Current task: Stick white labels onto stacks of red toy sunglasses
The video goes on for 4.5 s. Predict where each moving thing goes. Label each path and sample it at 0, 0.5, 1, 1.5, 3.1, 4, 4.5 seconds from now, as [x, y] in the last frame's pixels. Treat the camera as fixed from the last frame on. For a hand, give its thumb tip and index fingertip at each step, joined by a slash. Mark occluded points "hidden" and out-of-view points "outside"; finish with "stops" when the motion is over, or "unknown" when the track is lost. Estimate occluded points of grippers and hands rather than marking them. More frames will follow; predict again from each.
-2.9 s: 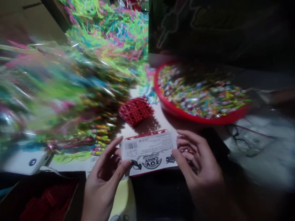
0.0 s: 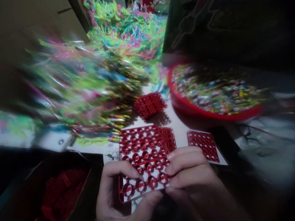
white Toy Candy label: [144, 165] [145, 150] [149, 152] [153, 153] [154, 140] [160, 155] [164, 165]
red plastic lattice stack: [143, 163] [145, 150] [149, 152] [153, 153] [155, 171] [163, 201] [169, 191]
right hand: [168, 183]/[174, 192] [172, 161]/[180, 149] [159, 175]/[157, 159] [168, 168]/[158, 157] [192, 165]/[180, 146] [172, 188]/[171, 182] [173, 168]/[171, 167]

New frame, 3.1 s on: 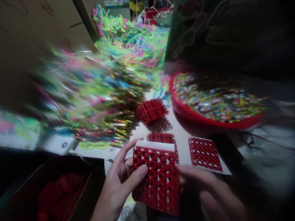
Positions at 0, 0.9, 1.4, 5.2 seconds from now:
white Toy Candy label: [155, 146] [161, 162] [165, 171] hidden
red plastic lattice stack: [156, 178] [164, 210] [170, 200] [203, 153]
label strip with yellow backing: [115, 166] [115, 166] [115, 166] [124, 187]
left hand: [146, 163]/[139, 140] [156, 190]/[161, 184] [151, 181]/[158, 176] [108, 167]/[103, 164]
right hand: [193, 173]/[181, 153] [173, 196]/[172, 189] [174, 175]/[172, 174] [223, 140]/[221, 139]

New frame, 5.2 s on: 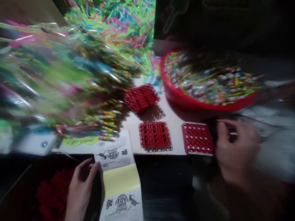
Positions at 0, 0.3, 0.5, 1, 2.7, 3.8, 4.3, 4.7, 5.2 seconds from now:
white Toy Candy label: [123, 206] [123, 206] [121, 216] [121, 217] [142, 201] hidden hidden [156, 208] [157, 163]
label strip with yellow backing: [119, 178] [120, 180] [119, 182] [119, 182] [112, 188] [117, 187] [114, 188] [117, 175] [117, 175]
left hand: [99, 162]/[94, 159] [98, 163]/[95, 164] [101, 175]/[96, 174] [106, 194]/[102, 189] [118, 185]/[115, 196] [115, 172]/[120, 182] [96, 175]/[99, 168] unknown

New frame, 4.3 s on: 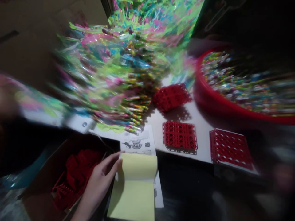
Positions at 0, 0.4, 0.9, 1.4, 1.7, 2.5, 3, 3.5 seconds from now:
white Toy Candy label: hidden [191, 202] [187, 161] [187, 140] [186, 136] [182, 134] stops
label strip with yellow backing: [136, 175] [140, 164] stops

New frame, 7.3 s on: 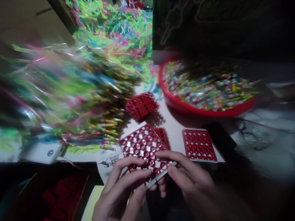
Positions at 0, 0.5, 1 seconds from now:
red plastic lattice stack: [147, 155] [152, 156] [156, 158]
right hand: [165, 162]/[157, 156] [184, 148]/[167, 140] [165, 161]/[165, 143]

